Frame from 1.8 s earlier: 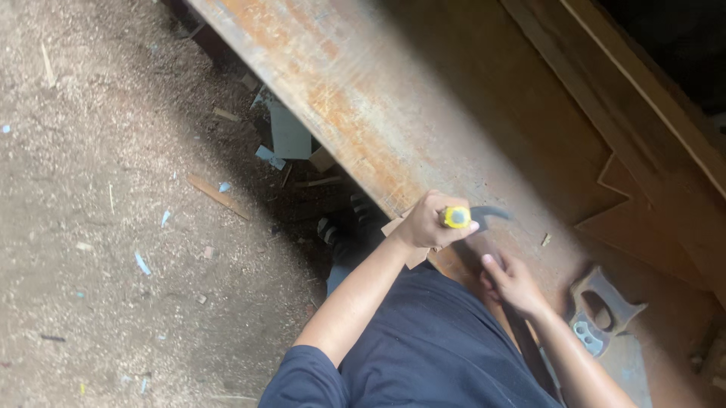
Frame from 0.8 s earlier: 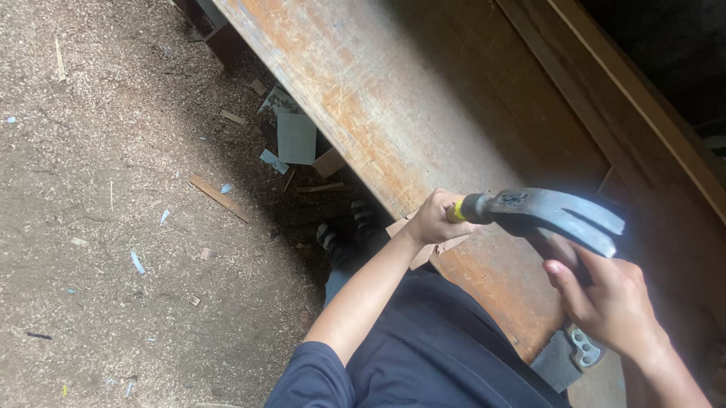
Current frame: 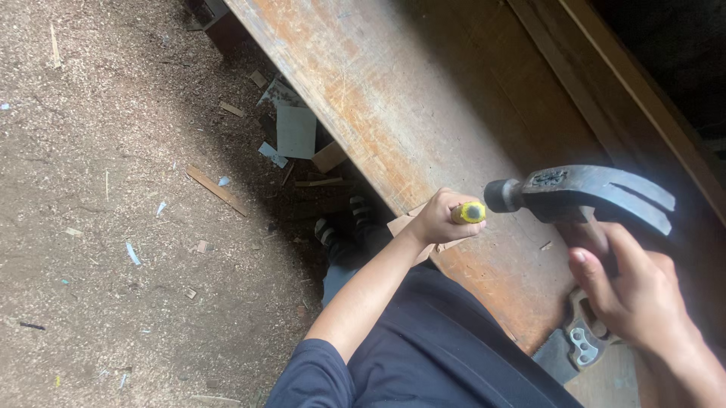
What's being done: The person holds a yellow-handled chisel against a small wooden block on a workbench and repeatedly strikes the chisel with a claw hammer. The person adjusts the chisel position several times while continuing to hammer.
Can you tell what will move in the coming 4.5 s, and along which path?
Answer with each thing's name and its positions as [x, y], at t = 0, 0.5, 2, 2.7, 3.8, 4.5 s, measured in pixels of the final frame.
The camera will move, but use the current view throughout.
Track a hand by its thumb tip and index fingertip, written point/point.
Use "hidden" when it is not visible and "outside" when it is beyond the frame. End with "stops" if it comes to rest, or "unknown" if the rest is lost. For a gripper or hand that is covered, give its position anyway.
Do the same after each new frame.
yellow-handled chisel: [468, 213] [471, 215] [457, 214] [467, 230] [354, 209] [453, 242]
claw hammer with wooden handle: [581, 227] [680, 319] [551, 241] [558, 234] [488, 261] [488, 258]
left hand: [484, 226]/[476, 225] [483, 227]/[477, 228] [483, 232]/[479, 225] [480, 240]/[476, 234] [346, 194]/[342, 207] [476, 241]/[461, 242]
right hand: [571, 254]/[583, 235] [686, 319]/[672, 289] [558, 264]/[549, 258] [565, 254]/[563, 239] [485, 264]/[478, 268] [484, 264]/[480, 262]

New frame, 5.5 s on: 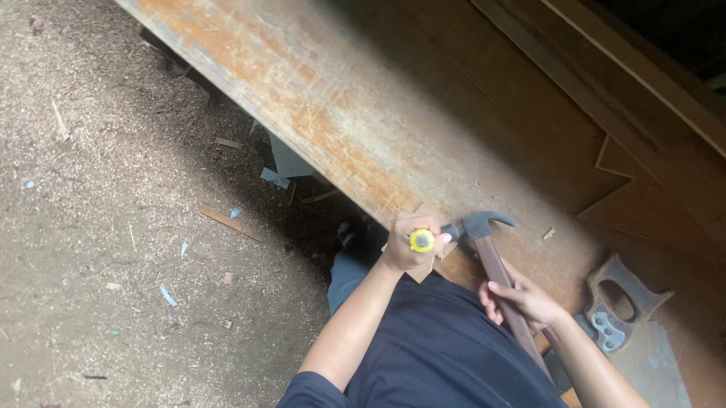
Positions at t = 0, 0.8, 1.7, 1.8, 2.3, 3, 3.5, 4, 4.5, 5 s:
yellow-handled chisel: [422, 240] [429, 205] [434, 199] [428, 197] [433, 197] [424, 193] [425, 192] [430, 197] [430, 197] [435, 206]
claw hammer with wooden handle: [489, 254] [521, 228] [543, 235] [513, 237] [546, 242] [498, 219] [659, 317] [532, 217] [661, 307] [513, 207]
left hand: [447, 231]/[436, 237] [450, 213]/[440, 207] [450, 206]/[447, 205] [451, 208]/[447, 202] [450, 202]/[441, 207] [446, 202]/[440, 201] [445, 196]/[431, 207] [450, 199]/[434, 206] [448, 200]/[436, 208] [453, 208]/[440, 213]
right hand: [488, 279]/[478, 252] [533, 275]/[539, 251] [524, 269]/[534, 262] [517, 266]/[522, 230] [560, 277]/[532, 247] [501, 254]/[496, 250] [590, 291]/[563, 270] [533, 241]/[520, 237] outside/[640, 294] [508, 229]/[505, 230]

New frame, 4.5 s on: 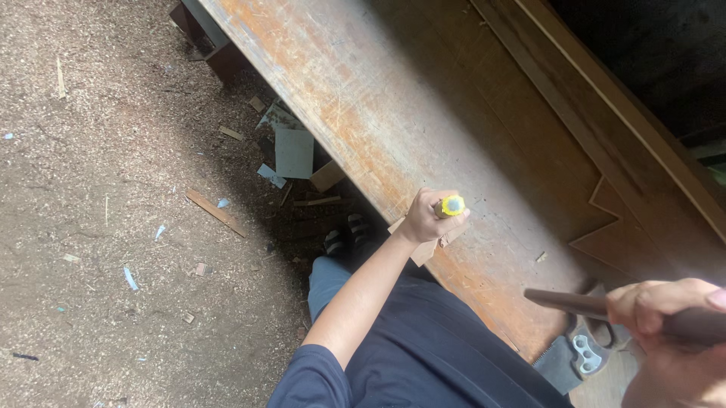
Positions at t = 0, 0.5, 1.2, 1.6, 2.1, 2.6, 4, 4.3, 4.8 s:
yellow-handled chisel: [449, 206] [454, 216] [380, 222] [366, 221] [403, 214] [439, 220] [435, 214] [443, 204] [446, 210]
claw hammer with wooden handle: [669, 321] [524, 227] [483, 247] [483, 249] [485, 248] [496, 235] [518, 231] [514, 237] [643, 240]
left hand: [467, 211]/[453, 218] [471, 219]/[458, 223] [406, 222]/[392, 229] [384, 216]/[379, 230] [431, 213]/[423, 226] [462, 219]/[447, 225] [462, 221]/[461, 212] [461, 217]/[457, 210] [461, 215]/[448, 222]
right hand: outside/[648, 309] [519, 246]/[513, 248] [481, 261]/[476, 268] [479, 264]/[474, 267] [481, 262]/[476, 257] [495, 248]/[489, 255] [510, 246]/[515, 213] [506, 253]/[507, 224] [628, 245]/[608, 227]

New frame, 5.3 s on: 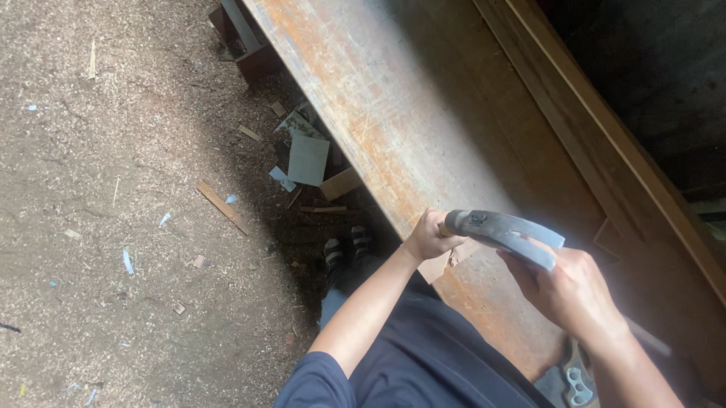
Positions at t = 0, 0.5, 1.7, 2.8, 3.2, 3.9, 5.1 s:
yellow-handled chisel: [444, 229] [455, 228] [450, 226] [449, 230] [452, 235] [444, 227] [455, 242]
claw hammer with wooden handle: [522, 247] [666, 300] [567, 270] [530, 248] [531, 243] [528, 250] [512, 260]
left hand: [466, 235]/[462, 231] [470, 234]/[463, 235] [467, 232]/[453, 239] [468, 237]/[461, 235] [472, 243]/[469, 232] [466, 237]/[465, 232] [475, 245]/[459, 248]
right hand: [503, 258]/[503, 238] [603, 286]/[617, 270] [534, 253]/[541, 245] [537, 253]/[540, 250] [514, 252]/[516, 234] [519, 260]/[522, 246] [489, 264]/[501, 264]

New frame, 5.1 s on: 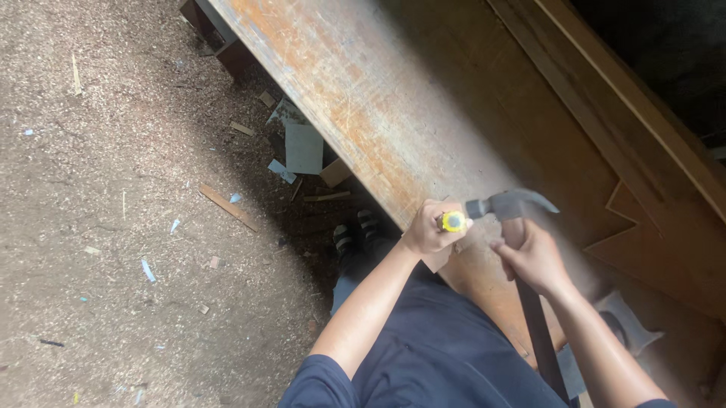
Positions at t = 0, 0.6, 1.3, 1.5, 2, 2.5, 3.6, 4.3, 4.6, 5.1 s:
yellow-handled chisel: [450, 222] [374, 218] [427, 235] [444, 236] [377, 223] [379, 225] [422, 208] [481, 206] [430, 188] [440, 191]
claw hammer with wooden handle: [515, 232] [491, 257] [489, 258] [488, 258] [487, 261] [486, 257] stops
left hand: [470, 223]/[455, 228] [393, 212]/[389, 223] [458, 231]/[447, 238] [469, 231]/[455, 235] [400, 213]/[393, 227] [400, 214]/[394, 229] [455, 205]/[444, 223] [499, 208]/[493, 207] [457, 186]/[449, 194] [467, 186]/[456, 204]
right hand: [491, 240]/[504, 237] [478, 256]/[479, 258] [476, 255]/[474, 258] [475, 254]/[473, 256] [474, 256]/[472, 259] [473, 256]/[471, 259] stops

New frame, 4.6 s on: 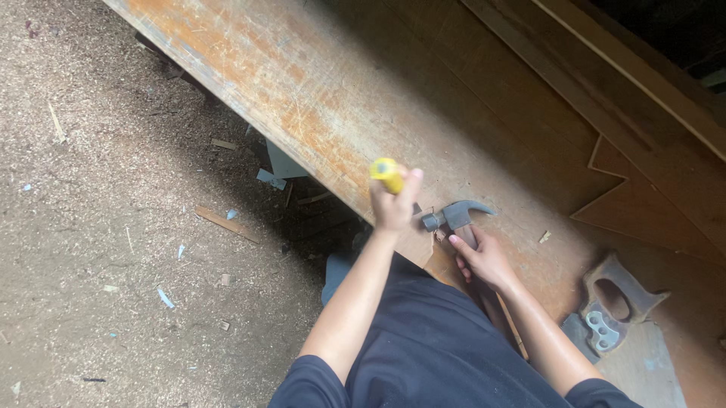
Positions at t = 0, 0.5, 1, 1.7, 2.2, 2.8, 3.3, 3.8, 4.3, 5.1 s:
yellow-handled chisel: [391, 179] [399, 181] [408, 183] [410, 193] [399, 199] [382, 198] [401, 203] [423, 196] [416, 202] hidden
claw hammer with wooden handle: [466, 238] [465, 240] [465, 241] [464, 240] [464, 240] [466, 239] [468, 235] [624, 236] [494, 212] [498, 235]
left hand: [417, 173]/[411, 182] [426, 171]/[417, 192] [436, 173]/[429, 193] [435, 181]/[426, 199] [425, 188]/[419, 204] [412, 186]/[407, 208] [425, 191]/[420, 206] [440, 187]/[429, 202] [449, 196]/[442, 193] [446, 195]/[436, 202]
right hand: [452, 239]/[453, 239] [449, 239]/[451, 242] [451, 241]/[452, 243] [449, 239]/[450, 239] [449, 238]/[449, 237] [450, 238]/[452, 239] [455, 233]/[457, 235] [547, 232]/[564, 205] [474, 227]/[478, 204] [500, 241]/[481, 215]

